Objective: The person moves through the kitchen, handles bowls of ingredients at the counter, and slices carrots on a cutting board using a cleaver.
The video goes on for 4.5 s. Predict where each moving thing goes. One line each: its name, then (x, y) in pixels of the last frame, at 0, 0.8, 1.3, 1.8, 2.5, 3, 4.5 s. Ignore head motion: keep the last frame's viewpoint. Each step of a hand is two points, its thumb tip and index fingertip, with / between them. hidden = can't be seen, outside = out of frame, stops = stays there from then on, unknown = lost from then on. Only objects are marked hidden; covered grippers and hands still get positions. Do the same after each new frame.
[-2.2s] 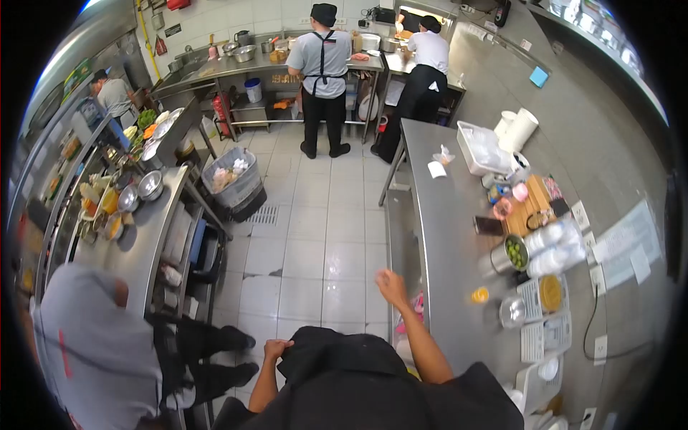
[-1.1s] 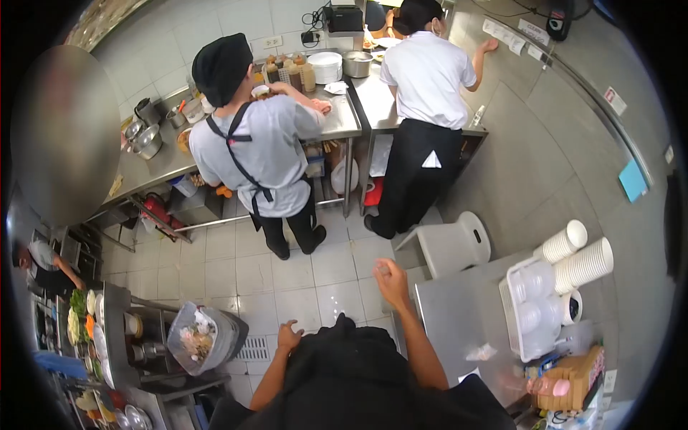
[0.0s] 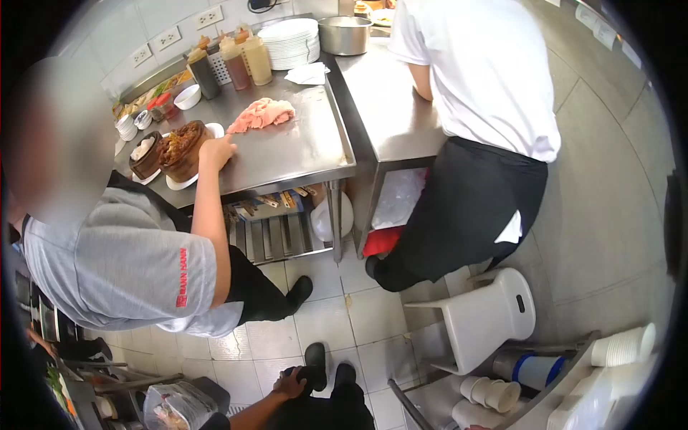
left hand: (308, 379)/(298, 364) outside outside unknown
right hand: outside/(474, 428) (464, 428)/(467, 427) (465, 428)/(467, 428) (463, 424)/(465, 421) (466, 424)/(467, 426) (253, 417)/(255, 412) outside

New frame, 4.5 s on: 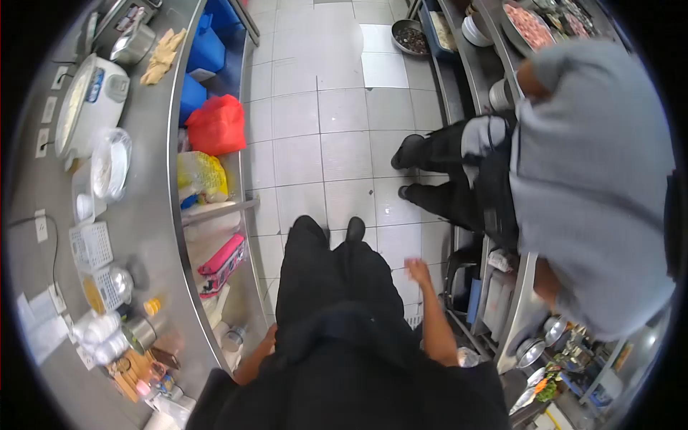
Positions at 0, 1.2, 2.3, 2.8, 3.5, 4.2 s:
white bowl: hidden hidden hidden (424, 6) outside outside
left hand: (276, 302)/(276, 303) (468, 28)/(474, 30) outside outside outside outside
right hand: (406, 257)/(402, 257) (561, 178)/(566, 177) (490, 66)/(491, 71) (413, 2)/(415, 2) outside outside

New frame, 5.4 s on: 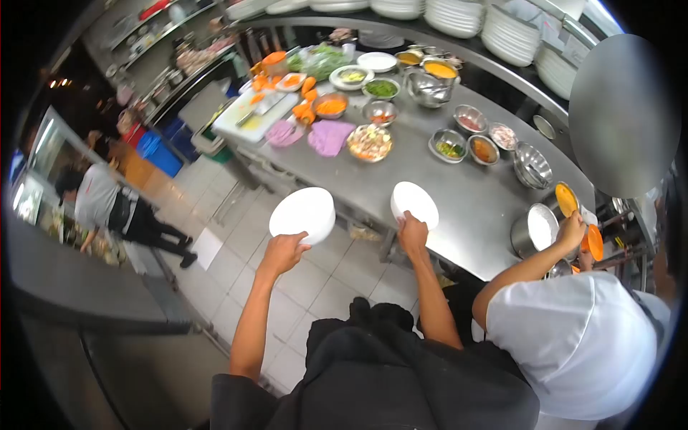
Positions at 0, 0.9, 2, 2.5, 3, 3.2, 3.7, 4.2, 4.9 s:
white bowl: (302, 216) (337, 164) hidden hidden hidden hidden hidden hidden hidden
white bowl: (414, 205) (419, 175) stops
left hand: (308, 244)/(306, 234) (316, 180)/(321, 167) (321, 146)/(320, 146) (301, 176)/(301, 175) (260, 229)/(261, 232) (241, 231)/(241, 234) (224, 154)/(224, 154) (250, 102)/(251, 95) (253, 104)/(257, 100)
right hand: (400, 217)/(403, 215) (380, 152)/(384, 153) (374, 150)/(380, 152) (350, 227)/(350, 231) (320, 233)/(324, 235) (304, 216)/(310, 217) (269, 176)/(274, 167) (245, 113)/(257, 111) (257, 120)/(265, 115)

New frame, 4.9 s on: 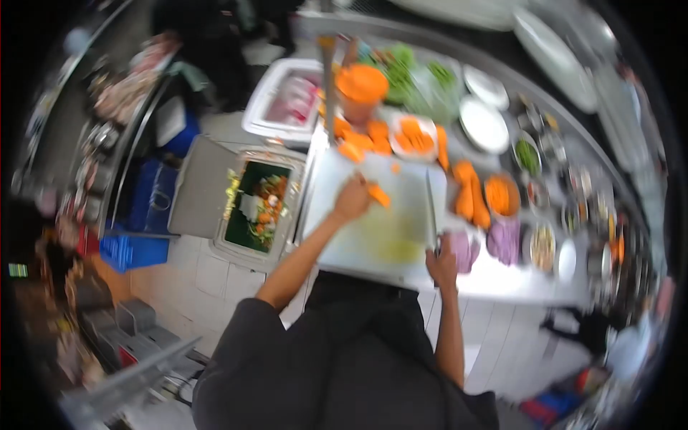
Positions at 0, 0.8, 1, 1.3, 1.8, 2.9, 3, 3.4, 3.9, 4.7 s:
steel cleaver: (432, 210) (430, 226) (427, 228) (418, 230) (414, 234) (411, 223) (409, 222) (413, 216) (438, 225) (425, 208)
carrot piece: (377, 195) (394, 215) (398, 215) (390, 213) (388, 214) (388, 215) (388, 213) (388, 217) (396, 215) (396, 215)
left hand: (370, 194)/(375, 184) (389, 208)/(382, 204) (395, 209)/(390, 206) (390, 212)/(391, 205) (395, 209)/(383, 209) (396, 209)/(379, 212) (397, 209)/(381, 212) (395, 209)/(381, 212) (387, 206)/(377, 209) (429, 224)/(422, 221)
right hand: (430, 249)/(438, 235) (434, 247)/(436, 242) (430, 249)/(431, 246) (423, 252)/(424, 248) (419, 254)/(421, 248) (418, 244)/(426, 233) (416, 246)/(424, 236) (412, 246)/(420, 238) (436, 246)/(440, 240) (554, 193)/(553, 197)

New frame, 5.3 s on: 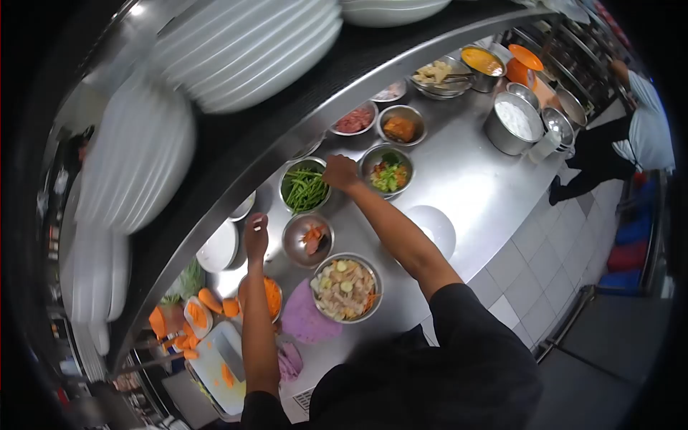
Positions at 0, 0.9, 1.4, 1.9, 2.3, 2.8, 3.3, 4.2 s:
metal bowl of green beans: (305, 186) (346, 147) stops
large metal strainer bowl: (441, 75) (442, 82) (443, 86) (505, 84) (547, 75) (545, 72) (494, 59) (443, 91)
metal tongs: (457, 78) (457, 78) (457, 78) (457, 78) (544, 78) (506, 81) (437, 60) (458, 102)
left hand: (265, 213)/(261, 211) (272, 195)/(261, 182) (274, 216)/(263, 205) (533, 87)/(526, 71) (562, 75)/(558, 63) (533, 71)/(525, 62) (489, 44)/(482, 34) (473, 103)/(472, 96)
right hand: (327, 170)/(331, 165) (425, 80)/(444, 81) (463, 87)/(463, 88) (530, 96)/(529, 94) (561, 86)/(562, 81) (560, 84)/(559, 76) (520, 67)/(520, 60) (480, 105)/(477, 101)

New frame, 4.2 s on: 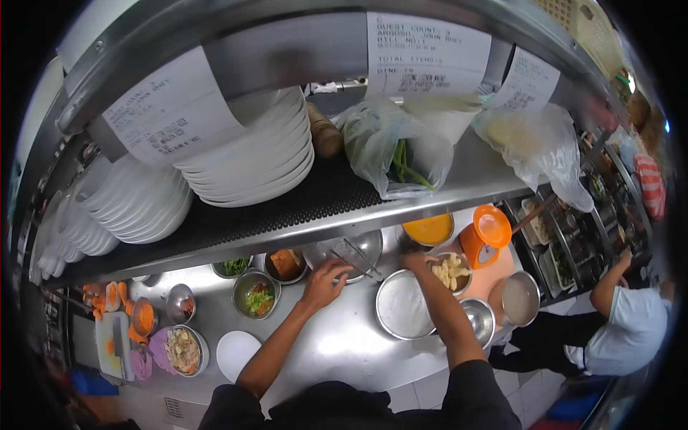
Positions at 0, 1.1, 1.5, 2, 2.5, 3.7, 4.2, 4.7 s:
small metal bowl for fried pieces: (449, 273) (450, 274) (453, 275) (450, 273) (469, 250) (331, 354) (331, 354) (312, 347)
left hand: (346, 276)/(351, 267) (411, 273)/(403, 263) (441, 251)/(433, 248) (431, 258)/(428, 257) (445, 236)/(439, 232) (274, 393)/(278, 384) (294, 368)/(291, 353) (297, 341)/(296, 338)
right hand: (402, 264)/(406, 257) (468, 286)/(475, 279) (477, 279)/(478, 279) (466, 277)/(471, 284) (484, 260)/(486, 257) (322, 410)/(322, 409) (323, 410)/(323, 406) (369, 423)/(372, 417)

